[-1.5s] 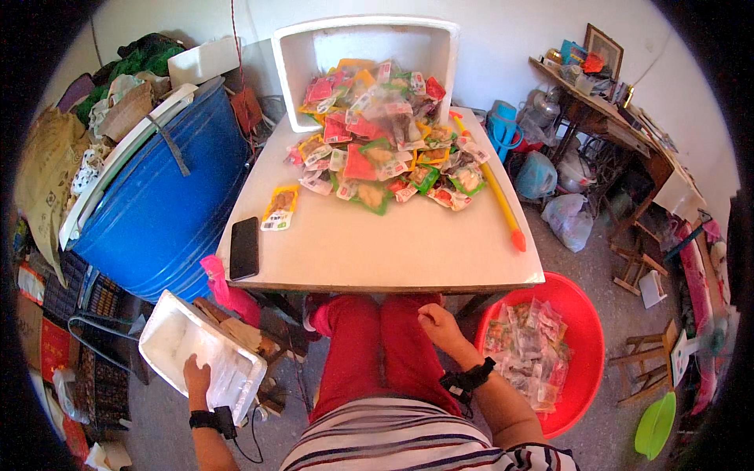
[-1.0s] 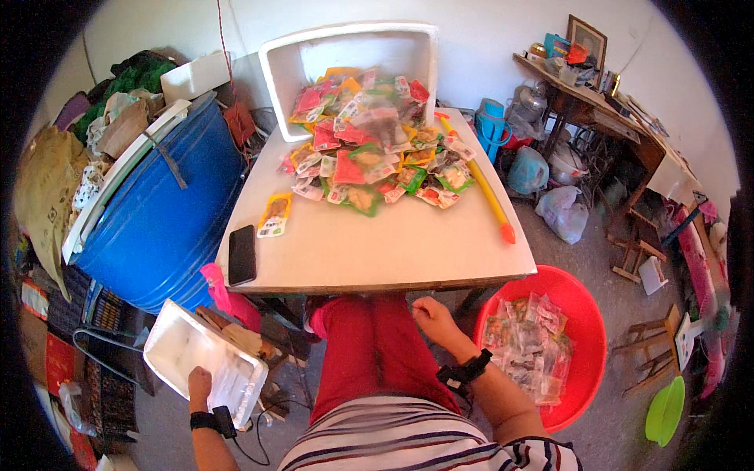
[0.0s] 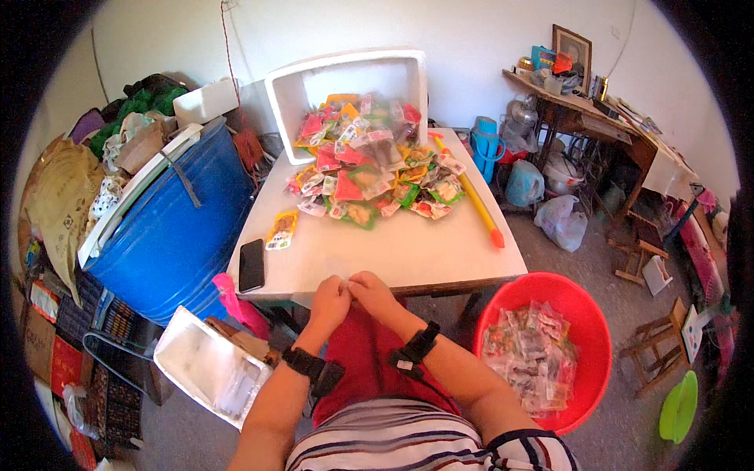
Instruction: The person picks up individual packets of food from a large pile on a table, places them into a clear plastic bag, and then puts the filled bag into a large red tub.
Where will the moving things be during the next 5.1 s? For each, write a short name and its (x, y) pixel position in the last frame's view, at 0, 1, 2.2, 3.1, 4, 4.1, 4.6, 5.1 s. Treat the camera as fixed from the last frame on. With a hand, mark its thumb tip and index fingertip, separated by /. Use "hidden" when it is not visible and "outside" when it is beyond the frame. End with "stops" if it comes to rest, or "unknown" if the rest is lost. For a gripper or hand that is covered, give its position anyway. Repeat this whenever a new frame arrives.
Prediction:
clear plastic bag: (333, 271) (331, 265) (318, 261) (327, 264) (331, 264) (332, 266) (341, 265) (343, 262)
green-edged food packet: (360, 214) (360, 214) (359, 210) (383, 266) (385, 259) (392, 255) (395, 255) (397, 262)
left hand: (344, 287)/(338, 290) (351, 276)/(354, 279) (338, 275)/(334, 274) (347, 276)/(343, 272) (352, 277)/(348, 278) (354, 278)/(350, 278) (367, 275)/(363, 276) (364, 271)/(361, 272)
right hand: (350, 285)/(349, 286) (354, 266)/(353, 269) (355, 227)/(357, 213) (404, 269)/(395, 255) (392, 275)/(388, 270) (403, 263)/(400, 261) (422, 251)/(412, 247) (406, 268)/(408, 257)

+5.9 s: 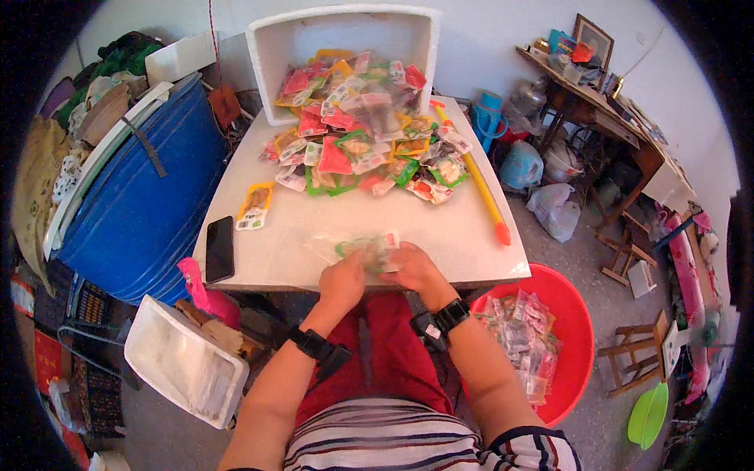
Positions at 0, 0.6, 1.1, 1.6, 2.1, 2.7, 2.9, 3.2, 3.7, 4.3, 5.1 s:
clear plastic bag: (336, 248) (333, 244) (325, 242) (318, 245) (314, 248) (322, 244) (322, 244) (322, 244) (322, 244) (322, 244) (329, 243)
green-edged food packet: (366, 251) (346, 245) (332, 240) (328, 242) (324, 244) (333, 242) stops
green-edged food packet: (399, 173) (399, 173) (399, 173) (399, 173) (391, 171) (399, 232) (401, 245) (396, 285) (383, 310) (404, 282) (391, 267)
left hand: (360, 267)/(360, 253) (363, 262)/(367, 248) (357, 266)/(356, 252) (356, 271)/(355, 263) (358, 270)/(355, 263) (389, 275)/(371, 242) (399, 287)/(379, 249) (390, 289)/(373, 257) (380, 296)/(387, 287) (369, 275)/(367, 270) (353, 258)/(350, 259)
right hand: (385, 266)/(381, 253) (364, 251)/(355, 250) (373, 242)/(371, 247) (397, 194)/(403, 195) (407, 174)/(408, 175) (431, 227)/(434, 218) (430, 241)/(432, 232) (425, 264)/(427, 258) (407, 285)/(403, 280) (428, 289)/(428, 287) (411, 267)/(409, 264)

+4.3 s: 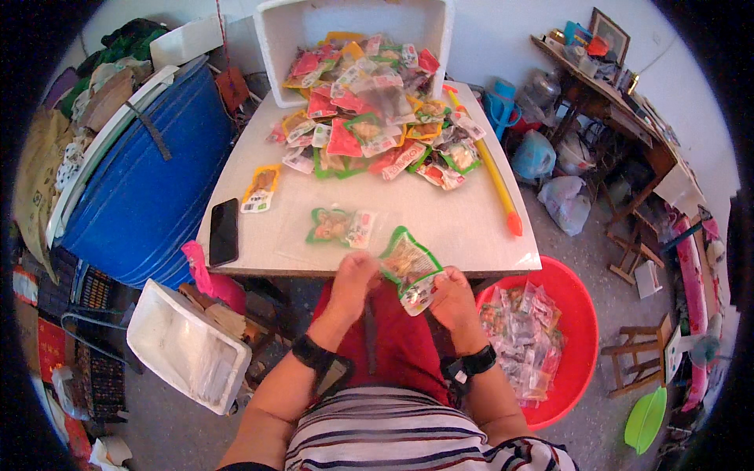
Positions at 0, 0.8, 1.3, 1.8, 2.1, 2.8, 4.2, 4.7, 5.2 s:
clear plastic bag: (329, 230) (334, 228) (329, 234) (327, 235) (326, 239) (324, 242) (361, 277) (390, 306) (528, 315)
green-edged food packet: (339, 226) (338, 226) (335, 228) (324, 239) (323, 241) (317, 245) (344, 295) (383, 314) (483, 337)
green-edged food packet: (411, 270) (397, 254) (376, 258) (345, 245) (341, 245) (336, 242) (361, 292) (399, 318) (491, 336)
left hand: (375, 262)/(373, 256) (359, 243)/(355, 244) (361, 249)/(356, 249) (352, 266)/(347, 267) (352, 273)/(348, 272) (347, 297)/(340, 273) (312, 264)/(322, 258) (329, 309)/(337, 302) (330, 339)/(332, 321)
right hand: (435, 277)/(436, 275) (418, 253)/(416, 251) (394, 252)/(389, 251) (363, 255)/(354, 243) (365, 268)/(360, 271) (352, 277)/(346, 275) (388, 283)/(385, 276) (429, 315)/(424, 311) (526, 323)/(524, 321)

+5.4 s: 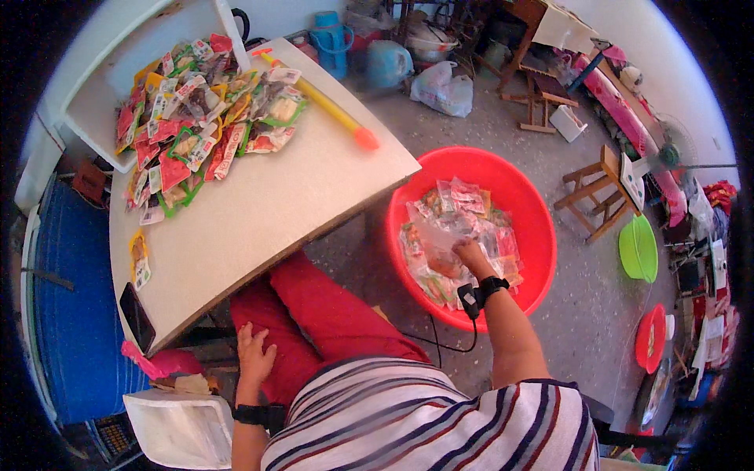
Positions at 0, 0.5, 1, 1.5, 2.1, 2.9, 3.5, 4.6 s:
clear plastic bag: (438, 245) (418, 229) stops
green-edged food packet: (438, 252) (423, 238) hidden hidden hidden hidden hidden hidden
green-edged food packet: (443, 247) (429, 233) hidden hidden hidden hidden hidden hidden
clear plastic bag: hidden hidden hidden hidden hidden (130, 379) (219, 257) (202, 261)
left hand: (273, 348)/(265, 332) (274, 348)/(266, 333) (255, 359)/(246, 346) (195, 430)/(186, 430) (202, 431)/(204, 431) (153, 373)/(153, 373) (219, 242)/(223, 241) (223, 259)/(216, 250)
right hand: (454, 248)/(455, 247) (448, 227)/(448, 225) (394, 258)/(396, 256) (321, 287)/(319, 283) (316, 309)/(311, 304) (287, 297)/(283, 294) (227, 244)/(227, 241) (223, 238)/(225, 237)

